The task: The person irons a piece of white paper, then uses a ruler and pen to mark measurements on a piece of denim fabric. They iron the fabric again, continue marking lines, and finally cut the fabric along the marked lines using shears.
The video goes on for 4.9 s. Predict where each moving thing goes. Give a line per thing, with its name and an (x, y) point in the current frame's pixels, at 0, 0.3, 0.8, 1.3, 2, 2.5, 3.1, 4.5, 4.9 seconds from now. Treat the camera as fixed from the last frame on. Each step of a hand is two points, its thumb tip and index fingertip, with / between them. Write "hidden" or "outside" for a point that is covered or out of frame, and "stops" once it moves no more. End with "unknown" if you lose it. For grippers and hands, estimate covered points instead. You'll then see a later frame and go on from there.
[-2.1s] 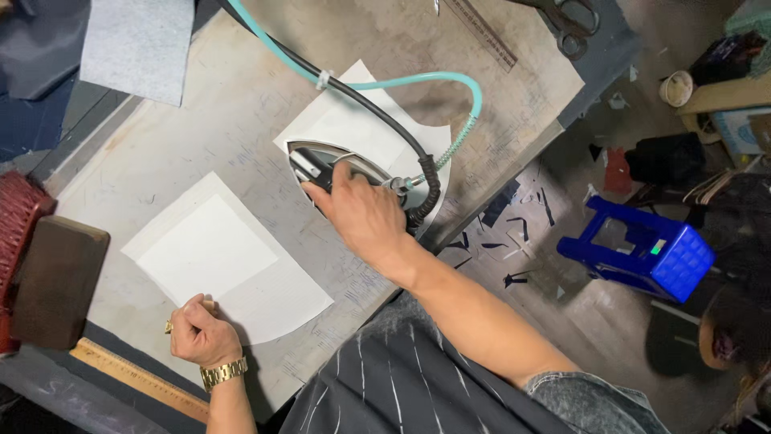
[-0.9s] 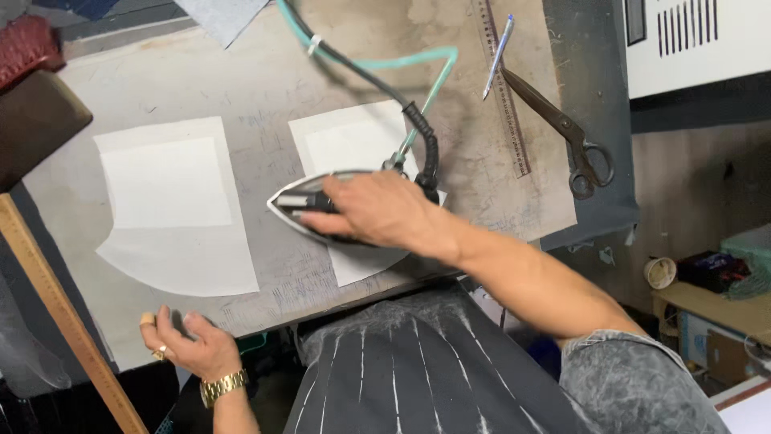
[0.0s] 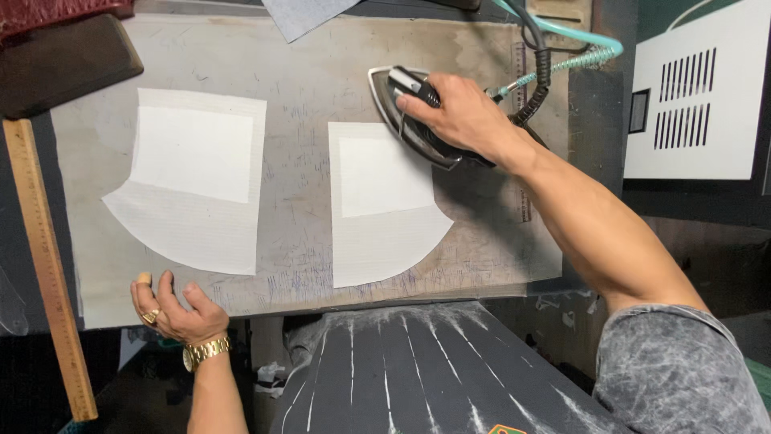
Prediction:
steam iron with teal hose: (424, 118) (381, 175) (428, 231) (218, 164) (204, 156) (141, 209) (243, 256) (215, 150) (215, 150)
left hand: (184, 285)/(168, 274) (189, 286)/(173, 275) (191, 279)/(171, 269) (117, 263)/(92, 246) (92, 266)/(78, 250) (40, 282)/(19, 270) (33, 290)/(14, 278) (75, 265)/(67, 255) (317, 267)/(316, 251)
right hand: (403, 102)/(418, 112) (356, 205)/(383, 175) (405, 268)/(441, 246) (150, 148)/(208, 143) (146, 127)/(194, 134) (53, 244)/(104, 217) (168, 253)/(226, 252) outside outside

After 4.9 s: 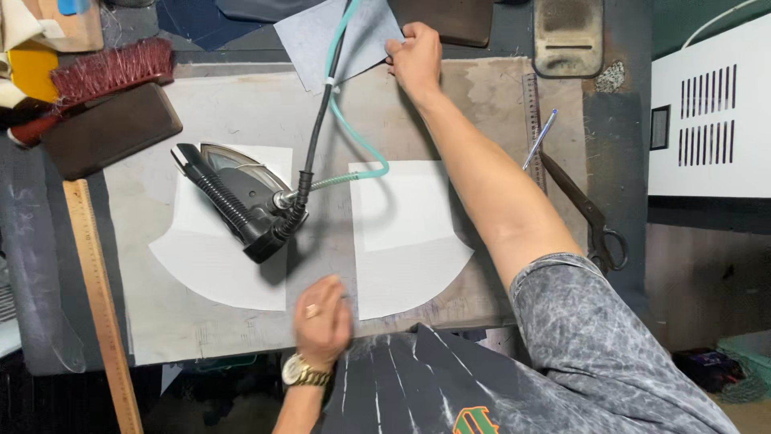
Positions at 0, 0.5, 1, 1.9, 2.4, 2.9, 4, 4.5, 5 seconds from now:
clear plastic ruler: (534, 135) (534, 135) (534, 135) (534, 135) (550, 223) (525, 267) (489, 218) stops
blue and white ballpoint pen: (540, 139) (540, 139) (540, 139) (528, 119) (622, 174) (651, 247) (579, 293) (530, 290) (528, 289)
small blue-grey fabric rectangle: hidden (537, 101) (481, 208) (488, 226) stops
white curved pocket piece: (406, 237) (397, 225) (389, 232) (368, 216) stops
left hand: (343, 301)/(342, 285) (392, 278)/(390, 265) (439, 275)/(442, 254) (513, 285)/(507, 264) (543, 294)/(535, 288) (494, 328)/(471, 332) (494, 255)/(490, 207) stops
right hand: (390, 42)/(398, 35) (565, 90)/(565, 106) (527, 189)/(522, 183) (535, 142)/(524, 144) (602, 194)/(594, 188) (622, 232)/(626, 234) (556, 287)/(545, 273) (494, 294)/(510, 277) (488, 298)/(513, 279)

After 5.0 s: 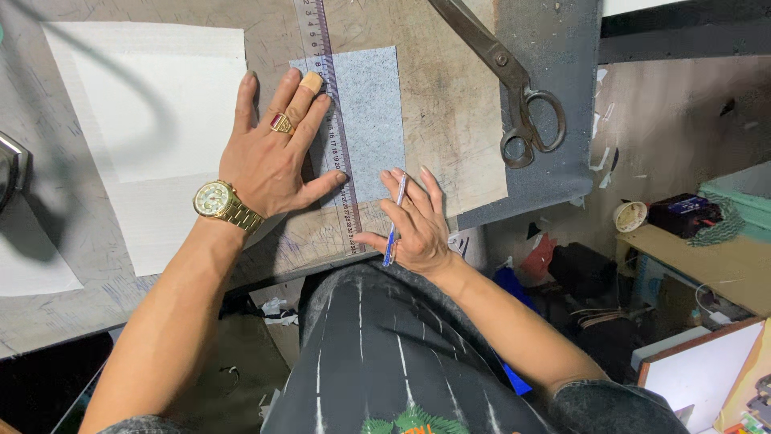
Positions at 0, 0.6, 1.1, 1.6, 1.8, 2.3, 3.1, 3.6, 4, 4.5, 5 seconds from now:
clear plastic ruler: (335, 121) (334, 121) (332, 121) (324, 117) (320, 118) (316, 119) (322, 121) (319, 123) stops
blue and white ballpoint pen: (394, 219) (392, 219) (390, 219) (416, 151) (365, 69) (375, 206) (372, 214) stops
left hand: (344, 174)/(327, 97) (343, 174)/(325, 98) (349, 174)/(325, 94) (347, 183)/(324, 94) (343, 181)/(319, 92) (342, 181)/(320, 95) (339, 192)/(320, 92) (336, 191)/(314, 91) stops
right hand: (350, 237)/(382, 204) (348, 238)/(379, 204) (345, 238)/(376, 205) (387, 141)/(377, 136) (343, 72)/(337, 62) (364, 207)/(357, 206) (344, 223)/(361, 204) stops

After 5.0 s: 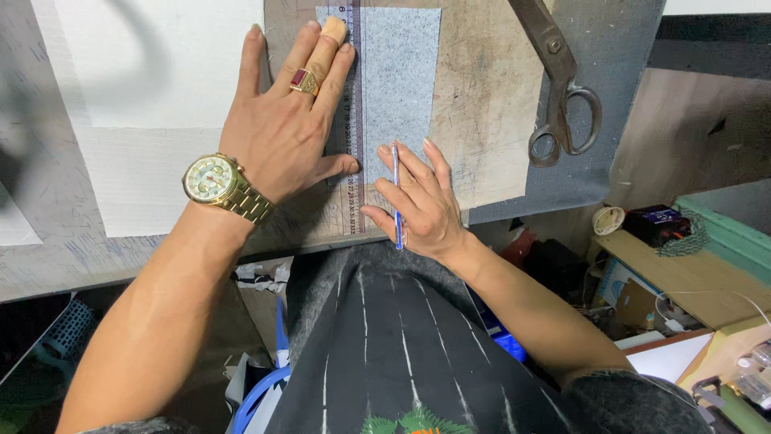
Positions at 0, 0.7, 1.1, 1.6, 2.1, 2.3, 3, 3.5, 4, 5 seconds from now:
blue and white ballpoint pen: (396, 197) (397, 196) (396, 197) (396, 197) (396, 197) (396, 197) (396, 196) (396, 196) (395, 197) (444, 96)
right hand: (361, 203)/(380, 186) (362, 204)/(381, 186) (361, 203)/(379, 186) (360, 203)/(379, 186) (360, 203)/(380, 187) (360, 203)/(379, 186) (361, 202)/(381, 186) (360, 203)/(380, 186) (359, 203)/(380, 186) (408, 79)/(396, 73)

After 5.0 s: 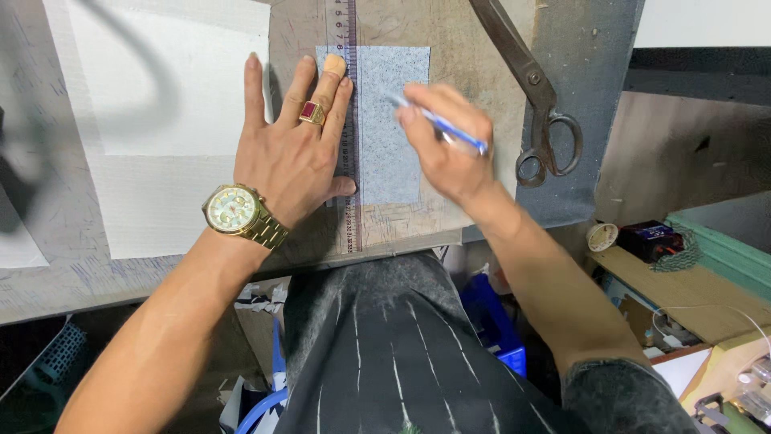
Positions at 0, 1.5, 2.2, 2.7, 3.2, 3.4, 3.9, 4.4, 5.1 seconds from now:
steam iron with teal hose: hidden outside outside outside outside outside (183, 87) (147, 30) (186, 56)
clear plastic ruler: (348, 113) (379, 152) (401, 108) (410, 117) stops
blue and white ballpoint pen: (438, 123) (442, 210) (462, 175) (476, 150) (476, 150) (476, 150) (476, 150) (476, 150) (484, 144)
left hand: (353, 184)/(347, 77) (388, 219)/(385, 146) (373, 255)/(373, 217) outside outside outside outside outside (172, 237)/(167, 217)
right hand: (405, 108)/(394, 102) (425, 202)/(418, 184) (470, 152)/(460, 132) outside outside outside (86, 100)/(155, 70) (6, 14)/(119, 6) (479, 154)/(493, 138)

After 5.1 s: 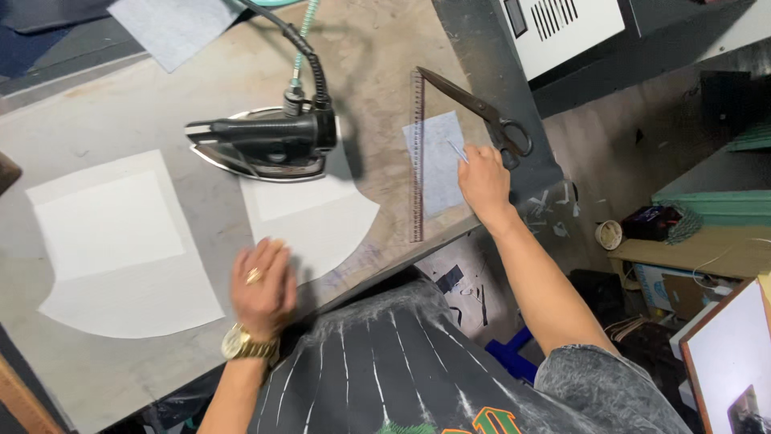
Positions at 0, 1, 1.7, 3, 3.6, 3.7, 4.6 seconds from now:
blue and white ballpoint pen: (461, 157) (461, 209) stops
left hand: (293, 266)/(289, 252) (433, 196)/(417, 155) stops
right hand: (461, 163)/(465, 151) (441, 229)/(447, 204) (440, 221)/(448, 201) stops

